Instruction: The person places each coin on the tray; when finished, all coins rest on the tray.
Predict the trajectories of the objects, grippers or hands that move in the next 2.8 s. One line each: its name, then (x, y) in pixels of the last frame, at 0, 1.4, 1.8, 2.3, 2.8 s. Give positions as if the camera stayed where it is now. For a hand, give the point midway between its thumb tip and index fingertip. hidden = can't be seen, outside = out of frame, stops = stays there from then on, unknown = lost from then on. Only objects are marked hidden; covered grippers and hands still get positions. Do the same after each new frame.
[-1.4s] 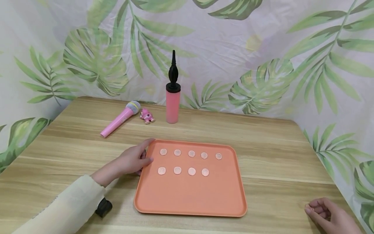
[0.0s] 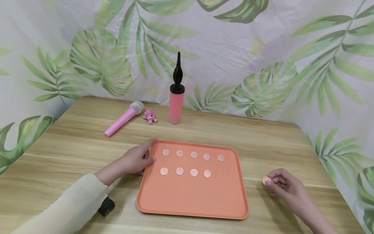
copper coin: (266, 181) (223, 175) stops
right hand: (258, 178) (214, 173) (214, 173) (224, 160) (226, 154)

